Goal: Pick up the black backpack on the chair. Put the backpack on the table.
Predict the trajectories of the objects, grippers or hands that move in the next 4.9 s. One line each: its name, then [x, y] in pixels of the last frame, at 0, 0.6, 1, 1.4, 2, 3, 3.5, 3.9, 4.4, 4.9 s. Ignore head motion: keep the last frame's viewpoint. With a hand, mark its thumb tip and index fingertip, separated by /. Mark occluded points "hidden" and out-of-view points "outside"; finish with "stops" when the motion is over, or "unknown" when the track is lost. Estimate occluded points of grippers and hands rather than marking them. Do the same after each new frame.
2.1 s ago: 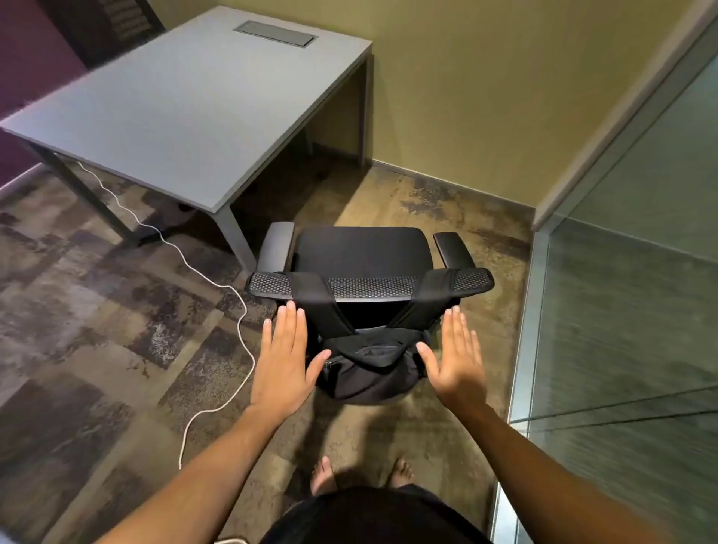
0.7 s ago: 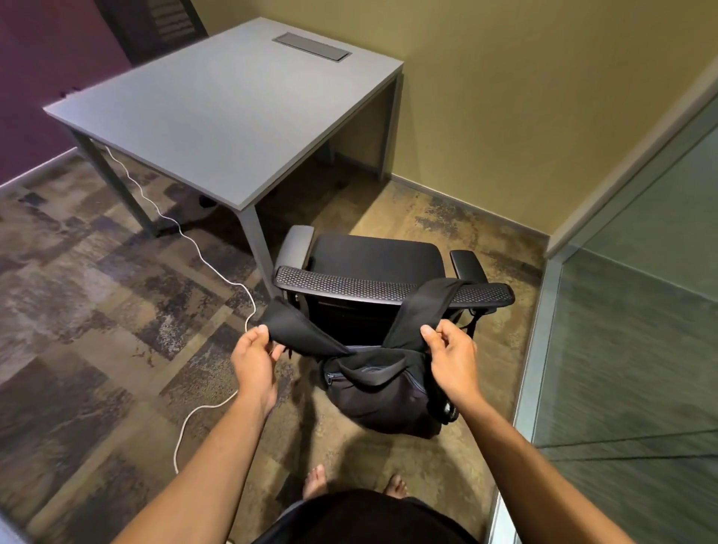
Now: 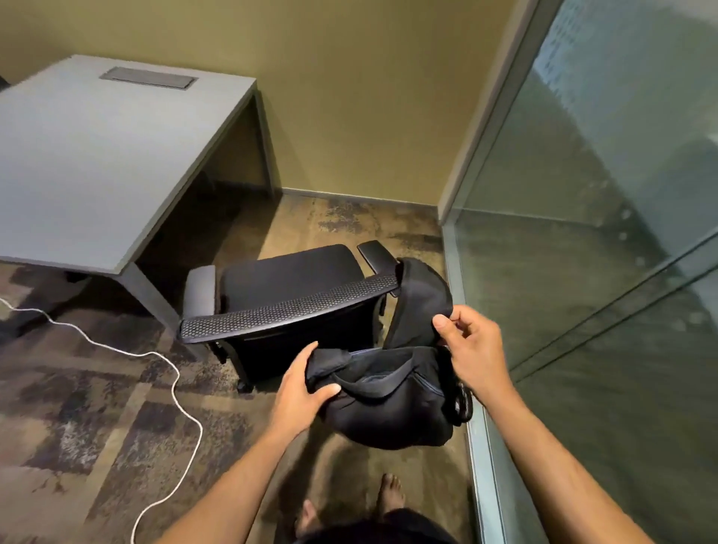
black backpack: [387, 395] [497, 401] [549, 351] [542, 268] [498, 190] [436, 130] [379, 102] [336, 80] [291, 41] [236, 1]
left hand: [339, 386]/[316, 343] [441, 353]/[444, 360] [510, 292]/[502, 303] [529, 190]/[515, 210] [478, 124]/[477, 138] [409, 85]/[396, 75] [350, 63]/[347, 61] [306, 40]/[302, 39] [254, 4]/outside outside
right hand: [434, 318]/[452, 339] [599, 327]/[618, 355] [657, 289]/[672, 317] [606, 244]/[612, 235] [556, 141]/[554, 143] [465, 83]/[464, 82] [401, 58]/[401, 59] [349, 33]/[348, 33] outside outside

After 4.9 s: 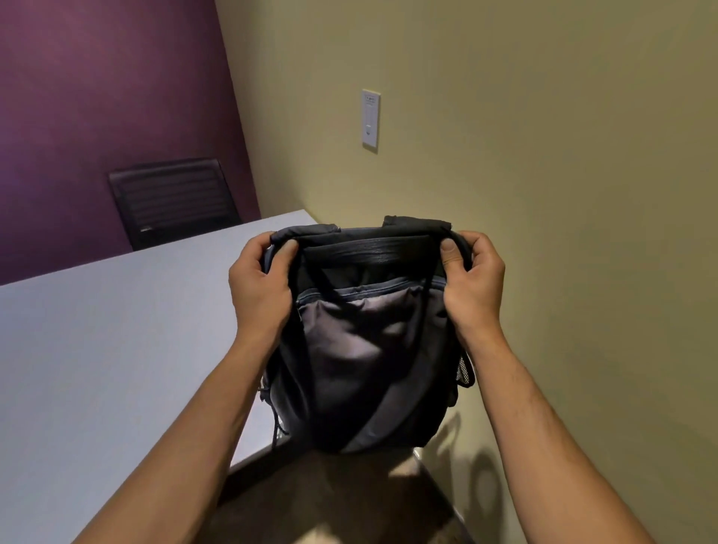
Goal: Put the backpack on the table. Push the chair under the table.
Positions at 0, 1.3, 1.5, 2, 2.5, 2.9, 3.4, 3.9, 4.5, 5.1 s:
black backpack: [363, 340] [384, 268] [384, 264] [386, 262] [386, 262] [386, 262] [386, 262] hidden hidden hidden
left hand: [290, 240]/[292, 234] [378, 181]/[376, 174] [374, 186]/[363, 171] [333, 226]/[322, 215] [227, 276]/[208, 269] [138, 325]/[107, 325] [16, 445]/outside outside unknown
right hand: [446, 239]/[449, 239] [424, 203]/[442, 196] [410, 209]/[439, 196] [346, 243]/[363, 221] [267, 268]/[281, 247] [194, 294]/[205, 268] [80, 375]/[76, 344] outside unknown

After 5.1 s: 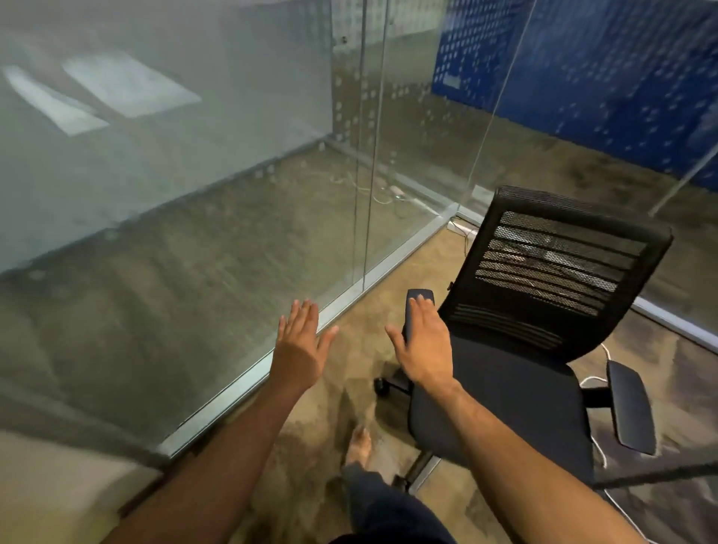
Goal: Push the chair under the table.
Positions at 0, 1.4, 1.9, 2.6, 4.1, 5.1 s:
black mesh office chair with armrests: [525, 359] [525, 359] [525, 359] [525, 359] [525, 359] [506, 345]
left hand: [336, 330]/[315, 312] [396, 158]/[391, 148] [430, 135]/[429, 130] [509, 129]/[510, 123] [655, 185]/[685, 196] [615, 214]/[614, 229]
right hand: [389, 323]/[413, 302] [424, 161]/[448, 160] [454, 137]/[476, 141] [528, 134]/[550, 138] [640, 194]/[658, 211] [550, 196]/[536, 199]

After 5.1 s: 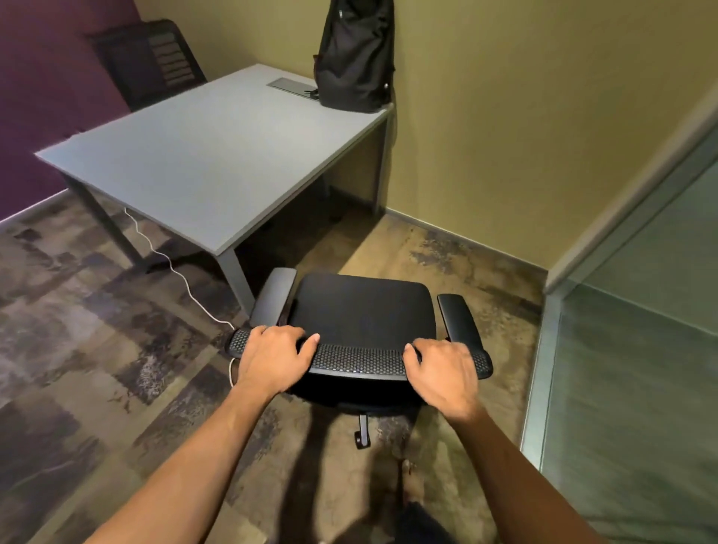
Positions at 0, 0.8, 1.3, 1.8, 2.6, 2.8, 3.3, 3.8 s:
black mesh office chair with armrests: [361, 345] [363, 320] [365, 282] [364, 248] [351, 201] [349, 193] [355, 178] [353, 169]
left hand: [315, 334]/[299, 348] [323, 300]/[311, 317] [339, 257]/[329, 276] [347, 214]/[342, 234] [342, 158]/[341, 176] [341, 147]/[341, 164] [350, 129]/[352, 145] [347, 119]/[347, 136]
right hand: [411, 348]/[421, 367] [417, 301]/[424, 316] [419, 247]/[423, 259] [412, 198]/[416, 209] [388, 143]/[393, 151] [384, 132]/[388, 142] [382, 110]/[385, 120] [375, 100]/[383, 110]

